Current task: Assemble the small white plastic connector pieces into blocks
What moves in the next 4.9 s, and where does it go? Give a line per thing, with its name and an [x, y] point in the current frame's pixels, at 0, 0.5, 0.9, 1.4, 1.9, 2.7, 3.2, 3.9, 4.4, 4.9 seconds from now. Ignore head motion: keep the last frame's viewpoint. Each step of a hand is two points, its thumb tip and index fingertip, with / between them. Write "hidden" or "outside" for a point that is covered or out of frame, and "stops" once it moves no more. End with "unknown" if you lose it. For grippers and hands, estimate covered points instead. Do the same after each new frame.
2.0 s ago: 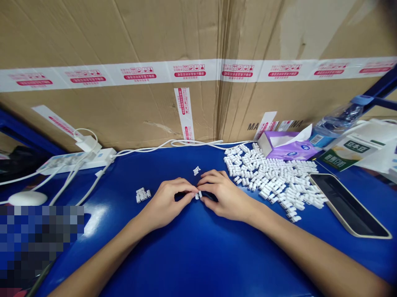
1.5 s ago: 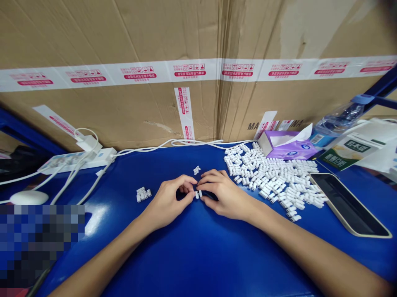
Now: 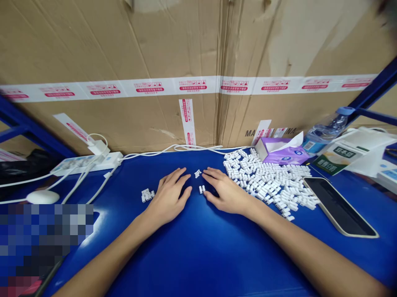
white plastic connector block: [202, 189] [202, 189] [202, 189] [202, 189] [220, 168] hidden hidden hidden hidden hidden
white plastic connector block: [151, 195] [151, 195] [151, 195] [151, 195] [151, 195] [148, 193] [147, 192] [197, 192] stops
left hand: [190, 186]/[192, 176] [190, 190]/[191, 175] [190, 190]/[191, 176] [189, 190]/[192, 176] [190, 190]/[191, 175] [183, 192]/[186, 181] [152, 195]/[152, 193] [199, 196]/[200, 191] [192, 195]/[191, 176] [194, 196]/[193, 176]
right hand: [205, 191]/[200, 176] [209, 188]/[205, 173] [209, 188]/[205, 173] [200, 198]/[196, 197] [216, 180]/[220, 180] [203, 196]/[199, 186] [204, 195]/[200, 185] [204, 194]/[201, 185] [204, 194]/[200, 184] [203, 193]/[203, 174]

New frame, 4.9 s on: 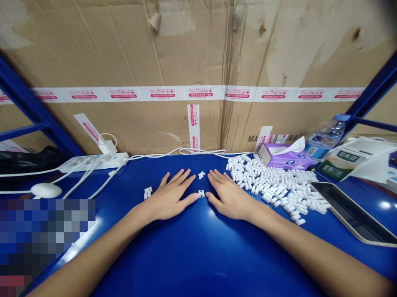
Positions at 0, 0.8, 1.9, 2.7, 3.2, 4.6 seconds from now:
tiny white plastic insert: hidden [198, 176] [191, 180] [191, 176] stops
left hand: [198, 196]/[197, 178] [190, 183]/[199, 180] [190, 181]/[193, 180] [200, 190]/[205, 191] [200, 190]/[203, 194] [199, 189]/[202, 189]
right hand: [208, 195]/[208, 176] [207, 195]/[207, 176] [207, 196]/[205, 179] [208, 195]/[203, 182] [205, 198]/[201, 191] [205, 198]/[202, 195]

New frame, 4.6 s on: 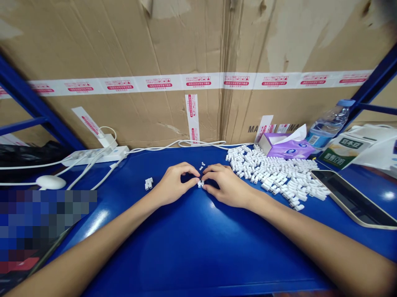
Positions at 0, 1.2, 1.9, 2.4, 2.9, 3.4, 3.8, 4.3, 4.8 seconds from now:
tiny white plastic insert: [203, 163] [203, 163] [203, 163] [204, 164] [213, 171] [210, 178] [204, 182] stops
left hand: [198, 178]/[201, 178] [192, 167]/[196, 166] [194, 178]/[196, 167] [193, 179]/[195, 168] [192, 176]/[195, 168] [196, 183]/[200, 178] [200, 185]/[203, 181] [201, 186]/[202, 187] [200, 187]/[201, 188]
right hand: [204, 186]/[201, 184] [210, 175]/[202, 166] [211, 176]/[204, 166] [207, 165]/[202, 165] [215, 171]/[211, 174] [214, 179]/[208, 182] [205, 182]/[202, 184] stops

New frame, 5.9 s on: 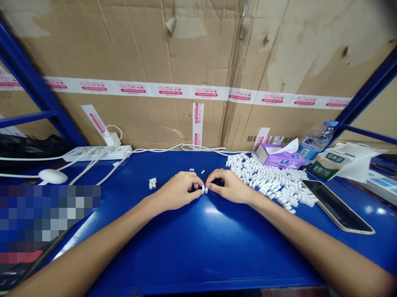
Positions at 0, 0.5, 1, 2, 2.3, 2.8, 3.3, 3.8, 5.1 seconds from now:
left hand: [203, 190]/[204, 191] [204, 191]/[204, 191] [206, 189]/[206, 189] [190, 180]/[185, 170] [189, 181]/[185, 171] [189, 183]/[185, 171] [189, 183]/[185, 172] [189, 183]/[185, 171] [158, 181]/[159, 180]
right hand: [208, 185]/[206, 188] [207, 186]/[205, 189] [206, 188]/[205, 188] [206, 187]/[208, 172] [206, 188]/[208, 172] [207, 187]/[205, 170] [207, 188]/[208, 188] [222, 178]/[227, 176] [218, 181]/[219, 176]

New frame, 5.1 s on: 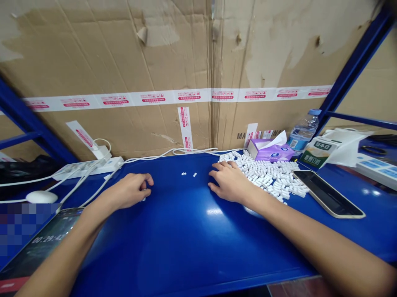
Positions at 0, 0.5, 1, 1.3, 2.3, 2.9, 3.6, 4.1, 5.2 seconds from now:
white plastic connector block: [143, 191] [153, 174] [192, 192] stops
left hand: [150, 190]/[152, 188] [155, 176]/[160, 173] [188, 194]/[192, 194] [187, 195]/[192, 193] [190, 189]/[192, 195] [191, 197]/[195, 194] stops
right hand: [210, 183]/[211, 178] [209, 184]/[210, 179] [208, 185]/[210, 180] [208, 185]/[209, 180] [207, 186]/[208, 181] [206, 188]/[193, 174] [206, 190]/[191, 178] [205, 187]/[192, 174] [197, 188]/[190, 174]

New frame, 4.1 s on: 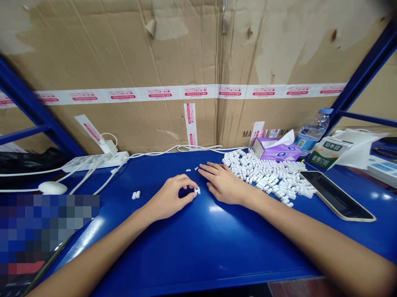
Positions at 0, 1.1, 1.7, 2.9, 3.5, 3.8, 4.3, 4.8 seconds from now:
tiny white plastic insert: [196, 168] hidden hidden [198, 188] stops
right hand: [209, 184]/[197, 171] [201, 185]/[194, 170] [209, 179]/[200, 181] [200, 186]/[195, 191] stops

